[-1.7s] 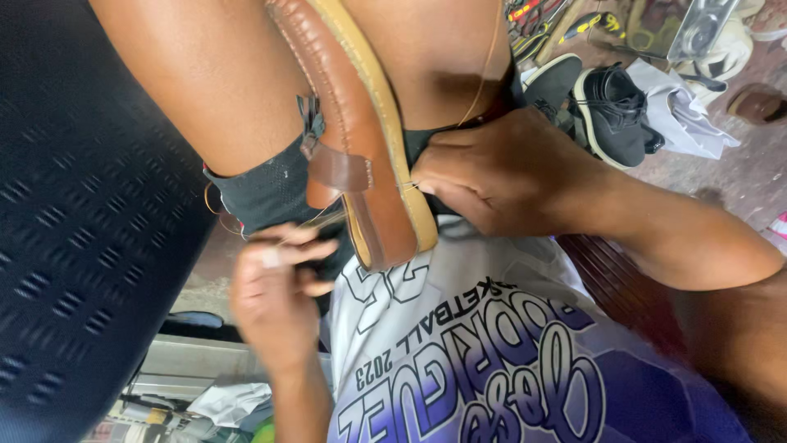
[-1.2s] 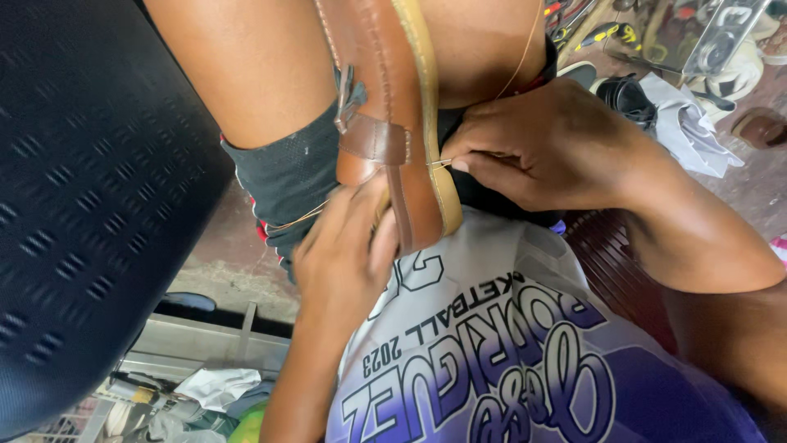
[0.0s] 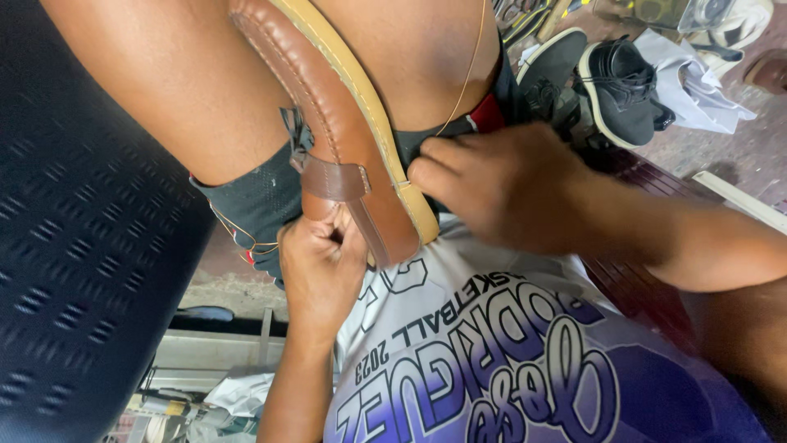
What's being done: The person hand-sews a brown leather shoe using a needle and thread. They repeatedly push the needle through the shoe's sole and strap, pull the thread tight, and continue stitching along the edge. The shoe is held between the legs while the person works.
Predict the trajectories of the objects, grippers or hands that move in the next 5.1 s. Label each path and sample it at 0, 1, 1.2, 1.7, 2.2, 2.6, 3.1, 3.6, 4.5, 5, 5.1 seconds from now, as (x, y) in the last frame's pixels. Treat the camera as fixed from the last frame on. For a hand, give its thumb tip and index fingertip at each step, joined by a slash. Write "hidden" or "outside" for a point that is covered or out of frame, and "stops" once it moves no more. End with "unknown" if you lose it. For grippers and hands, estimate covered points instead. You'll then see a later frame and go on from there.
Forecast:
brown leather loafer: (344, 129) (337, 126) (340, 117) (340, 112) (344, 120) (342, 110) (334, 108) (335, 115) (331, 135) stops
stitching awl needle: (407, 182) (473, 162) (492, 172) (480, 197) (467, 223) (437, 210) (401, 194) (425, 196) (467, 198) (434, 192) (428, 193)
tan thread: (246, 236) (437, 171) (445, 178) (441, 189) (449, 207) (445, 160) (391, 201) (460, 127) (425, 192) (295, 236) (295, 237)
left hand: (361, 209)/(360, 229) (337, 235)/(328, 219) (388, 240)/(380, 220) (423, 190)/(424, 176) (447, 213)/(442, 115) (455, 220)/(380, 115) (442, 215)/(358, 108) (451, 217)/(372, 118) (342, 241)/(335, 213) (235, 250)/(238, 294) (225, 253)/(226, 289)
right hand: (443, 199)/(426, 183) (494, 176)/(552, 162) (472, 203)/(542, 181) (456, 258)/(490, 220) (478, 240)/(522, 221) (468, 109)/(475, 105) (403, 206)/(405, 190) (547, 81)/(541, 61) (436, 238)/(421, 167) (380, 235)/(395, 164) (379, 237)/(391, 167)

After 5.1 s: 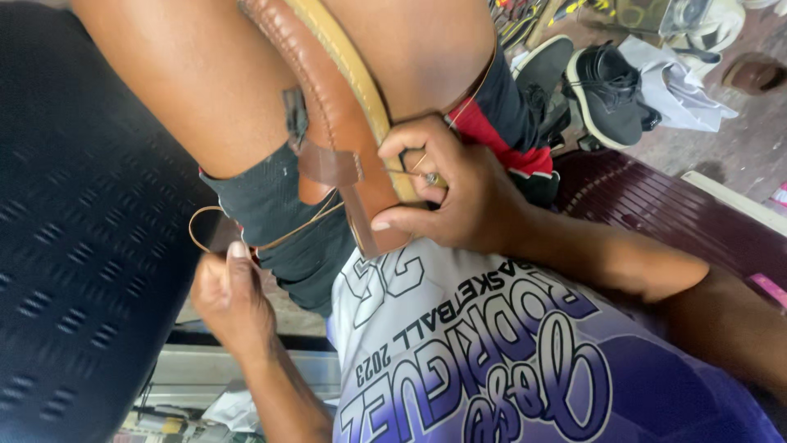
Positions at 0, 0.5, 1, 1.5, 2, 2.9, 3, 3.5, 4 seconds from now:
stitching awl needle: (430, 178) (441, 186) (428, 173) (520, 83) (452, 111) (435, 150) (421, 167) (410, 163) (402, 142)
tan thread: (299, 226) (419, 159) (418, 172) (468, 137) (423, 162) (446, 128) (446, 131) (443, 130) (463, 107)
left hand: (229, 246)/(229, 281) (367, 220)/(352, 203) (350, 193)/(340, 218) (369, 196)/(365, 177) (367, 194)/(367, 179) (380, 193)/(362, 219) (376, 194)/(361, 220) (383, 192)/(375, 200) (383, 189)/(372, 214)
right hand: (382, 223)/(394, 153) (437, 236)/(424, 124) (428, 178)/(450, 169) (500, 103)/(481, 149) (428, 135)/(464, 153) (496, 154)/(463, 145) (469, 169)/(437, 156) (450, 171)/(421, 148) (439, 175)/(425, 161)

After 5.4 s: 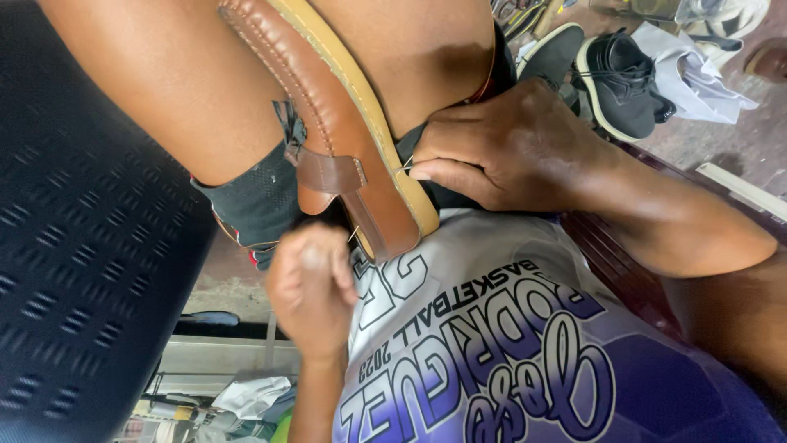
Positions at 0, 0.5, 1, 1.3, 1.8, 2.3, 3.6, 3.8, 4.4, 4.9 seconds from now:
stitching awl needle: (409, 169) (407, 170) (431, 162) (445, 158) (467, 151) (446, 195) hidden hidden (489, 168) (435, 184)
tan thread: (354, 233) (250, 228) (252, 226) (252, 230) (430, 160) (429, 148) (429, 151) (434, 150) (429, 169) (301, 226)
left hand: (314, 242)/(334, 230) (356, 200)/(361, 177) (359, 198)/(368, 206) (362, 203)/(359, 230) (335, 233)/(326, 218) (414, 195)/(419, 174) (443, 221)/(359, 129) (449, 214)/(358, 119) (340, 235)/(318, 206) (257, 256)/(268, 288)
right hand: (420, 177)/(432, 165) (420, 185)/(430, 168) (434, 194)/(423, 169) (402, 184)/(446, 170) (491, 157)/(555, 160) (456, 205)/(482, 174) (590, 89)/(578, 71) (596, 115)/(574, 107) (473, 188)/(446, 131) (387, 222)/(391, 149)

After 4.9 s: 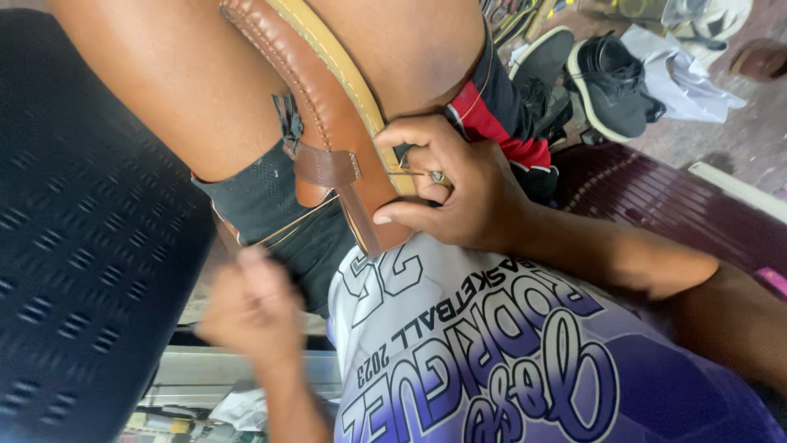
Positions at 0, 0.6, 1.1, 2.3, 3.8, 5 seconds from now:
brown leather loafer: (336, 123) (341, 115) (339, 115) (341, 114) (337, 117) (353, 112)
stitching awl needle: (434, 176) (448, 177) (431, 169) (450, 113) (406, 161) (457, 146)
tan thread: (299, 219) (265, 222) (415, 169) (410, 160) (431, 130) (295, 229)
left hand: (253, 250)/(264, 283) (353, 226)/(343, 207) (334, 196)/(330, 237) (355, 187)/(356, 175) (379, 193)/(367, 216) (201, 261)/(207, 262)
right hand: (385, 215)/(390, 140) (446, 225)/(431, 110) (430, 180)/(442, 170) (415, 125)/(440, 144) (452, 185)/(426, 158) (433, 158)/(439, 157)

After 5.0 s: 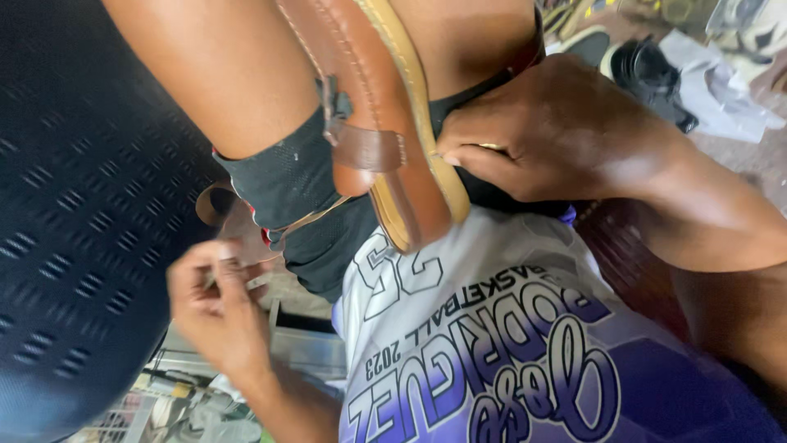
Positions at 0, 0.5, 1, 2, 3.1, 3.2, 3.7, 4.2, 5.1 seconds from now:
brown leather loafer: (379, 105) (378, 107) (366, 109) (362, 106) (361, 96) (357, 95) (362, 91) (355, 95) (361, 97)
stitching awl needle: (482, 146) (440, 154) (431, 154) hidden (466, 176) (467, 176) (472, 179) (498, 108) (435, 178)
tan thread: (310, 218) (372, 201) (281, 219) (262, 191) (464, 160) (465, 157) (461, 169) (463, 133) (445, 178)
left hand: (216, 244)/(222, 245) (359, 215)/(347, 216) (373, 203)/(374, 189) (387, 184)/(377, 205) (457, 188)/(447, 158) (458, 172)/(449, 152) (426, 202)/(426, 156) (464, 198)/(395, 101) (463, 197)/(409, 109)
right hand: (456, 157)/(463, 156) (463, 162)/(455, 151) (458, 164)/(465, 150) (452, 173)/(461, 165) (485, 185)/(547, 161) (484, 182)/(544, 157) (494, 199)/(497, 185) (499, 98)/(501, 82) (435, 209)/(436, 176)

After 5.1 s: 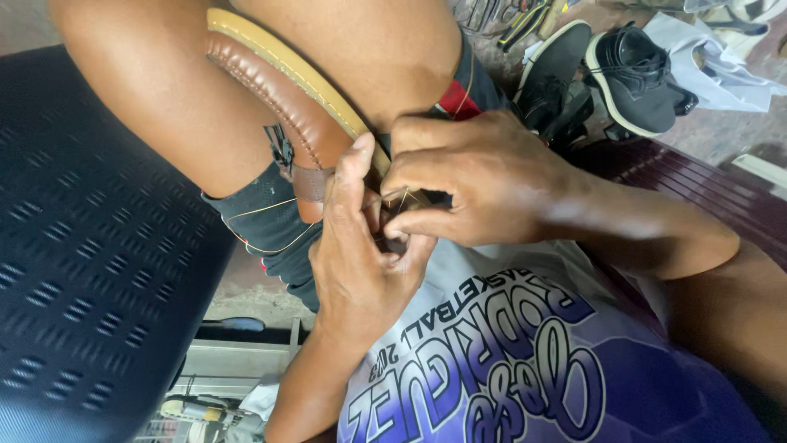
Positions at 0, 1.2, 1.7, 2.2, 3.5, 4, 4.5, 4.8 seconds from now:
brown leather loafer: (317, 133) (310, 133) (320, 146) (333, 148) (321, 146) (327, 135) (332, 139) (334, 137)
stitching awl needle: (396, 197) hidden (449, 191) (435, 195) (408, 192) (447, 164) (501, 96) (470, 134)
tan thread: (403, 197) (414, 147) (420, 187) (406, 188) (392, 188) (408, 173) (457, 156) (418, 173)
left hand: (428, 211)/(351, 142) (436, 210)/(335, 137) (350, 254)/(342, 265) (368, 213)/(356, 236) (359, 192)/(345, 207) (356, 222)/(340, 194) (370, 175)/(358, 153) (360, 176)/(352, 194)
right hand: (400, 226)/(396, 195) (556, 126)/(545, 104) (456, 187)/(425, 152) (388, 242)/(391, 158) (403, 208)/(415, 182) (435, 177)/(449, 169) (480, 136)/(479, 152) (440, 152)/(462, 170)

